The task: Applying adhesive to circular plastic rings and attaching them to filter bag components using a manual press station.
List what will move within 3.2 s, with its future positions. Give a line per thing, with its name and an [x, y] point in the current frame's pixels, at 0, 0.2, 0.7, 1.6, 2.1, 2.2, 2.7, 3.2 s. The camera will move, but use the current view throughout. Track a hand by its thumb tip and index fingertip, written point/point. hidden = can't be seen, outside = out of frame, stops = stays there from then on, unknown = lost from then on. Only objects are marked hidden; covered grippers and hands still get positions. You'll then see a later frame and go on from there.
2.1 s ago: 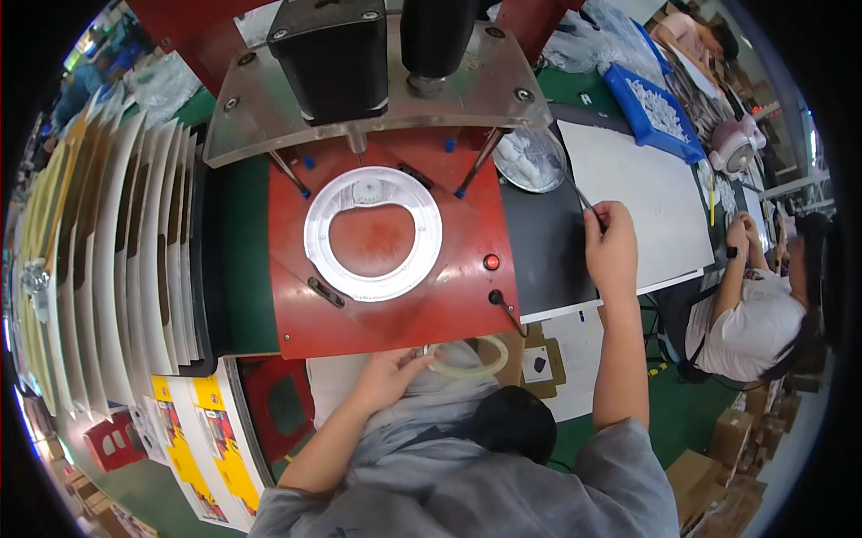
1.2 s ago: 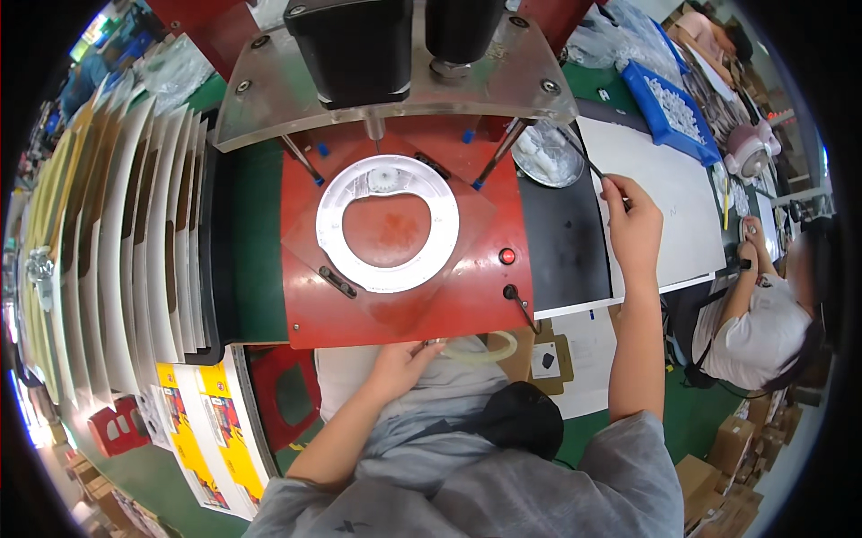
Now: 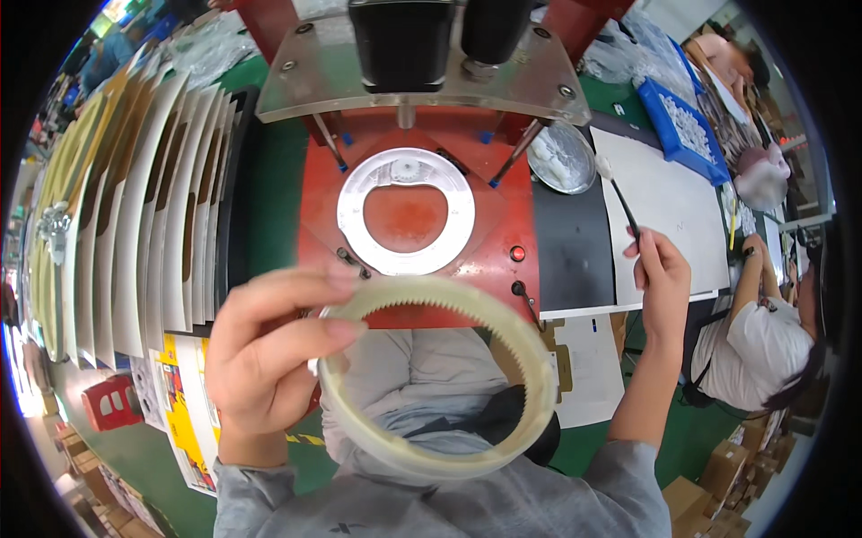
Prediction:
black grease brush: [625, 208] [613, 242] [514, 268] [575, 392] [613, 186] [602, 190] [591, 216] [591, 216]
yellowish gear ring with metal clip: [438, 377] [472, 337] [474, 349] [469, 363] [427, 354] [427, 350] [435, 255] [441, 197]
left hand: [341, 338]/[346, 322] [383, 315]/[398, 291] [374, 321]/[386, 298] [415, 368]/[441, 362] [339, 341]/[355, 316] [337, 338]/[352, 308] [368, 264]/[359, 234] [386, 209]/[361, 205]
right hand: [644, 233]/[629, 232] [633, 263]/[612, 259] [568, 284]/[555, 257] [641, 396]/[636, 356] [627, 217]/[625, 206] [615, 218]/[617, 207] [535, 274]/[541, 259] [410, 260]/[421, 239]

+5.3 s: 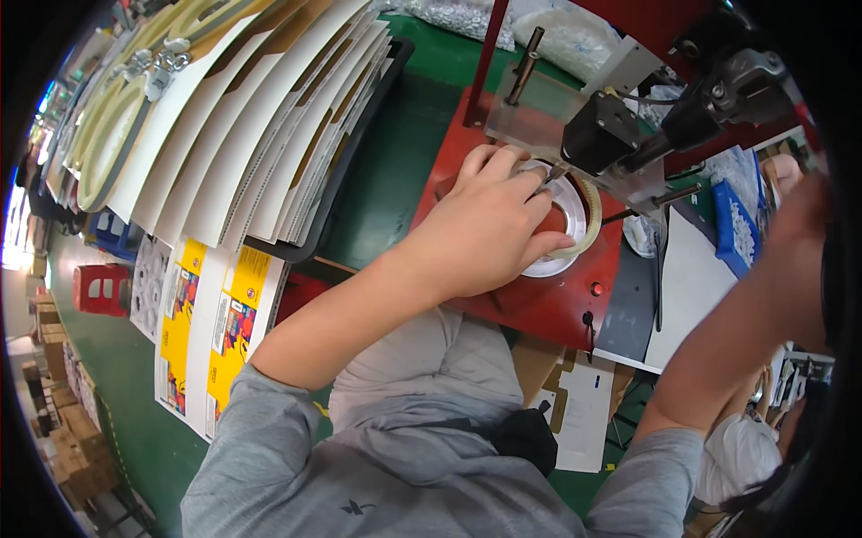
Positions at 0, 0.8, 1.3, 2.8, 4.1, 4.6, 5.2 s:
left hand: [562, 245]/[553, 203] [419, 207]/[419, 187] [422, 209]/[422, 195] [486, 255]/[493, 248] [464, 280]/[503, 247] [470, 275]/[494, 240] [497, 205]/[505, 186]

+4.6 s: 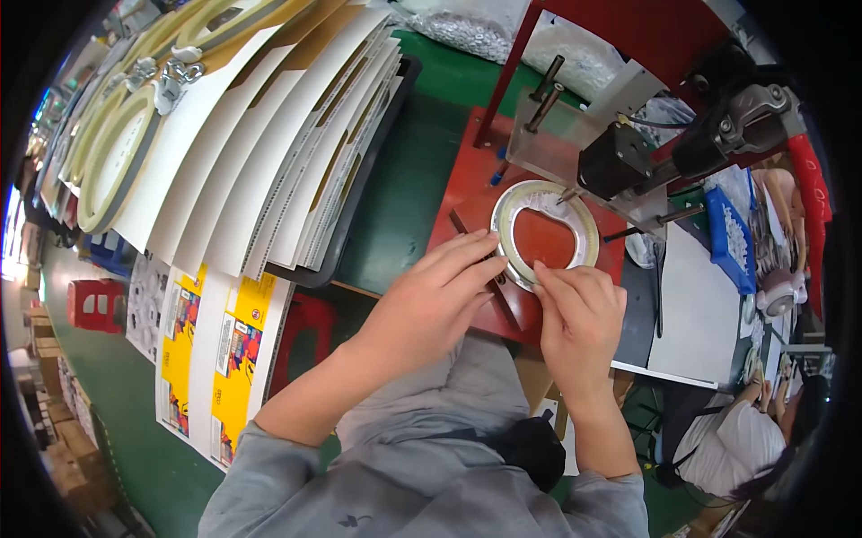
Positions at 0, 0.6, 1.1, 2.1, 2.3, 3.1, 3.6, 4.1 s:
yellowish gear ring with metal clip: [547, 234] [549, 234] [546, 235] [545, 239] [541, 234] [535, 249] [471, 221] [502, 258]
white plastic ring housing: [543, 238] [543, 238] [543, 238] [543, 238] [543, 238] [533, 246] [471, 217] [500, 254]
red-handled press lever: [811, 186] [811, 186] [811, 186] [811, 186] [781, 194] hidden hidden hidden
left hand: [483, 295]/[506, 260] [506, 226]/[513, 207] [504, 221]/[519, 206] [520, 226]/[518, 197] [522, 216]/[508, 188] [494, 232]/[494, 238] [453, 273]/[456, 247] [472, 299]/[474, 273]
right hand: [542, 289]/[542, 268] [540, 293]/[539, 270] [548, 292]/[558, 250] [642, 299]/[670, 275] [791, 285]/[825, 264] unknown

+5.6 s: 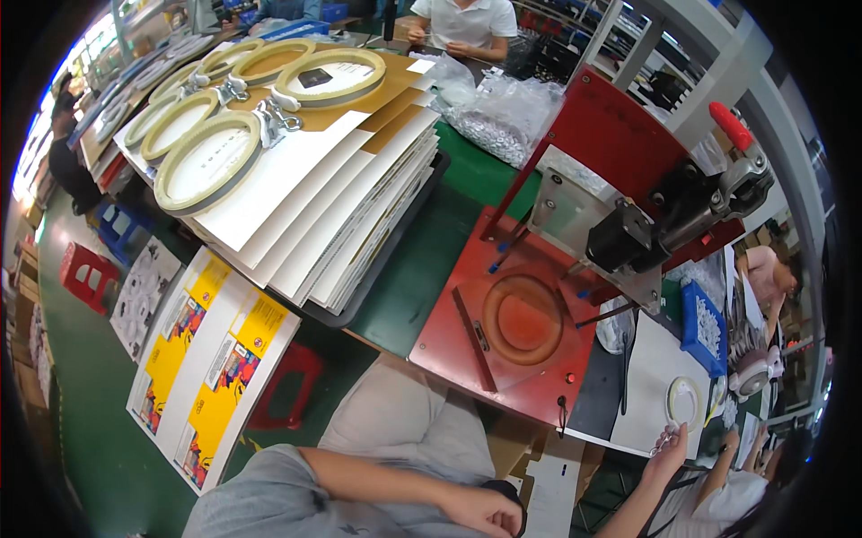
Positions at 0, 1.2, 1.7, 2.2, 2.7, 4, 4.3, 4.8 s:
yellow and white printed cardboard sheet: [213, 366] [213, 366] [203, 366] [182, 366] [180, 411] [566, 529] [554, 511] [549, 494]
left hand: [507, 537]/[513, 531] [491, 516]/[492, 512] [274, 386]/[243, 351] [199, 396]/[194, 375] unknown
right hand: [684, 424]/[676, 423] [503, 426]/[499, 428] [385, 438]/[390, 438] [315, 396]/[312, 370] [297, 419]/[268, 395] outside outside outside

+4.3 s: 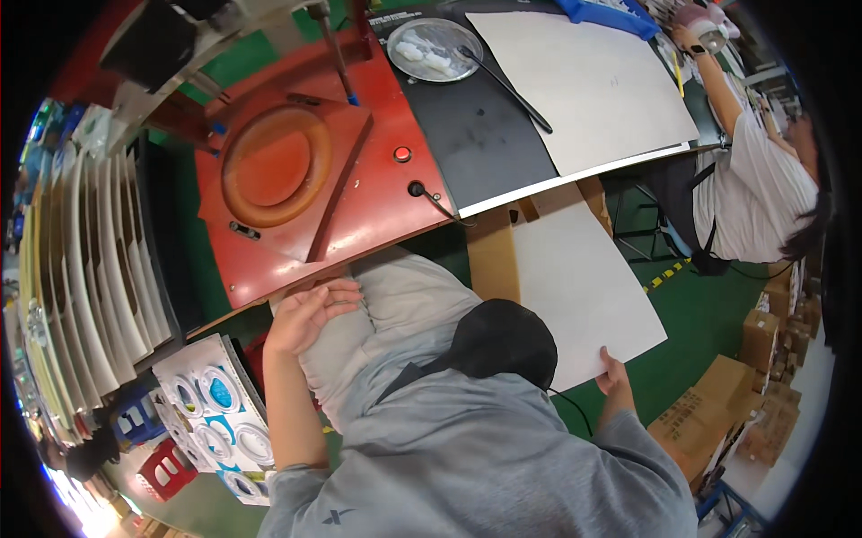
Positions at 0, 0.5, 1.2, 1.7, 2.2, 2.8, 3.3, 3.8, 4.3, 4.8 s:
yellow and white printed cardboard sheet: [582, 289] [573, 266] [541, 264] stops
white plastic ring housing: [220, 390] [220, 390] [220, 390] [214, 393] [226, 390] [246, 190] [276, 164] stops
yellowish gear ring with metal clip: [55, 378] [55, 378] [55, 378] [55, 378] [55, 378] [55, 378] [55, 378] [56, 382] [229, 406] [305, 359]
left hand: [322, 287]/[347, 285] [321, 287]/[352, 273] [355, 260]/[383, 250] [239, 361]/[225, 358] [244, 390]/[231, 381] [330, 224]/[326, 184] [153, 373]/[125, 351] [64, 369]/[49, 367] [241, 434]/[223, 425] [259, 343]/[279, 342]
right hand: [602, 343]/[598, 343] [592, 316]/[597, 328] [575, 253]/[582, 252] [552, 212]/[554, 214] [502, 212]/[499, 209] [432, 258]/[407, 252] [348, 254]/[304, 194] [325, 325]/[296, 310] [336, 420]/[321, 421] [330, 396]/[325, 373]

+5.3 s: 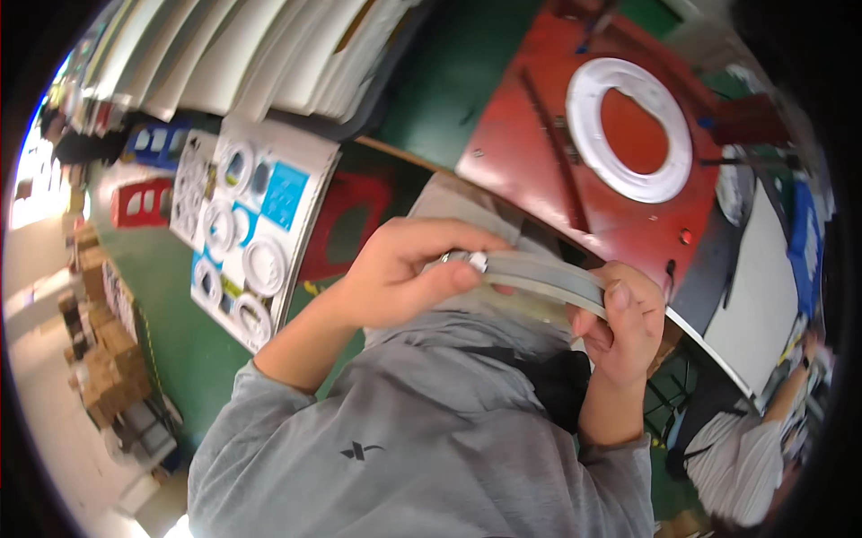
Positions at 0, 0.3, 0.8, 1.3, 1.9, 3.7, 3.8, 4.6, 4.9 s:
black grease brush: [737, 262] [737, 262] [737, 262] [750, 237] [748, 212] [685, 403] [679, 409] [738, 249] [788, 298]
yellowish gear ring with metal clip: [533, 288] [608, 300] [625, 311] [601, 294] [597, 299] [634, 342] [632, 342] [567, 259] [599, 173]
left hand: [474, 267]/[495, 251] [537, 274]/[558, 241] [563, 303]/[586, 272] [545, 276]/[560, 243] [540, 278]/[559, 246] [602, 315]/[645, 331] [601, 318]/[640, 336] [520, 207]/[543, 158] [555, 117]/[553, 93]
right hand: [607, 284]/[571, 311] [687, 314]/[633, 330] [725, 299]/[700, 293] [743, 260]/[745, 262] [756, 245]/[749, 238] [719, 435]/[718, 404] [719, 436]/[715, 409] [729, 274]/[736, 265] [661, 256]/[696, 243]

